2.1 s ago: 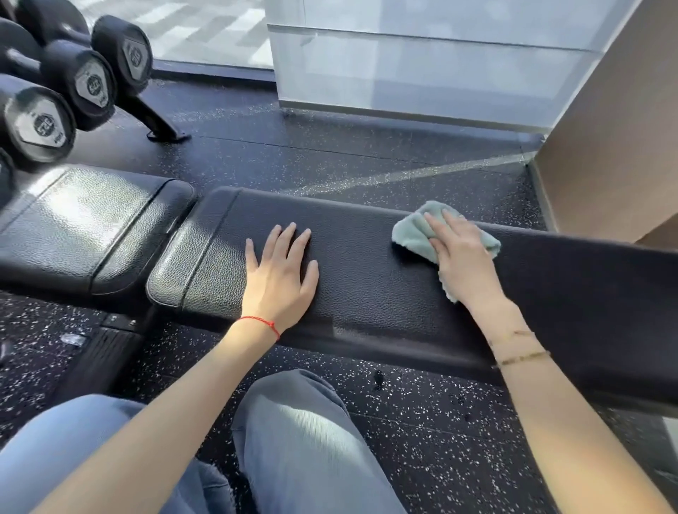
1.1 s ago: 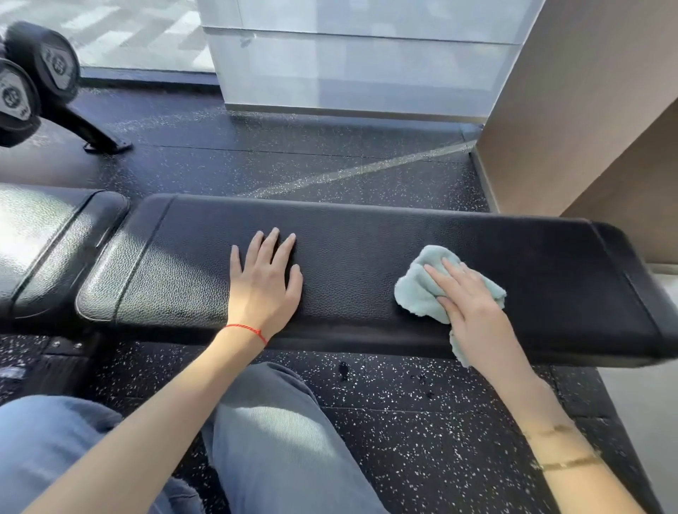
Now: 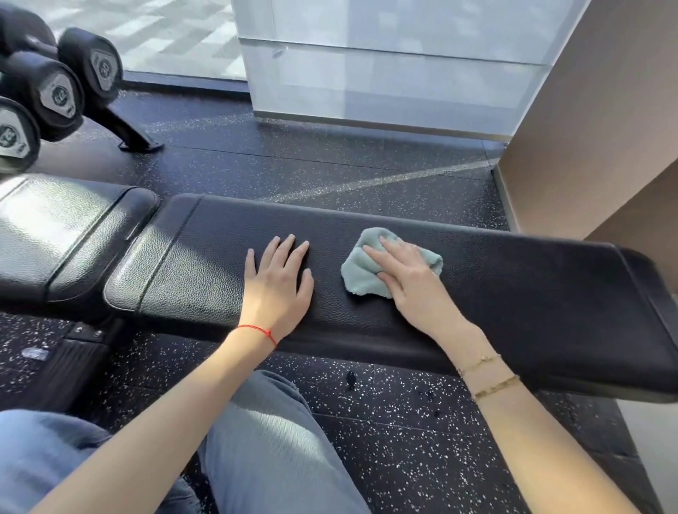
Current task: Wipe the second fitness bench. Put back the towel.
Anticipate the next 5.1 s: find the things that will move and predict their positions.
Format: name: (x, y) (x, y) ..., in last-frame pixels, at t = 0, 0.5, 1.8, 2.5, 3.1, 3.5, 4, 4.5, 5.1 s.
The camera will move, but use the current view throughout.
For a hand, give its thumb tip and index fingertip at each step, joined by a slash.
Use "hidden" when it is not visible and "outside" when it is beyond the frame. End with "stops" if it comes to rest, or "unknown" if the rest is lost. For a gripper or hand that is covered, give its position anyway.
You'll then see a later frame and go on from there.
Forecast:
light green towel: (381, 263) (271, 238) (65, 218) hidden hidden hidden hidden hidden hidden
left hand: (306, 270)/(302, 244) (191, 272)/(191, 251) outside unknown
right hand: (382, 270)/(367, 246) (271, 242)/(257, 223) (82, 219)/(62, 195) unknown

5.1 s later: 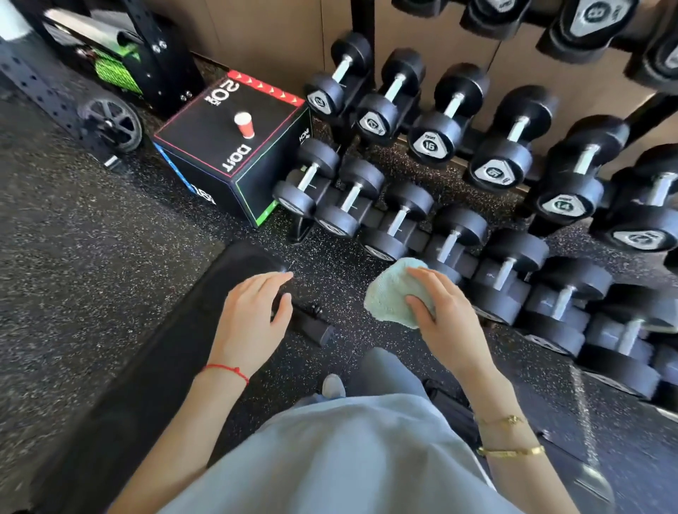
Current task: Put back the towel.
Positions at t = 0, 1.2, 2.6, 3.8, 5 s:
light green towel: (397, 293) (300, 79) (118, 19) outside (200, 98)
left hand: (285, 295)/(288, 278) (238, 109)/(234, 107) (52, 36)/(57, 36) outside (165, 74)/(173, 71)
right hand: (411, 298)/(410, 272) (312, 74)/(301, 62) (126, 17)/(119, 9) outside (201, 100)/(206, 95)

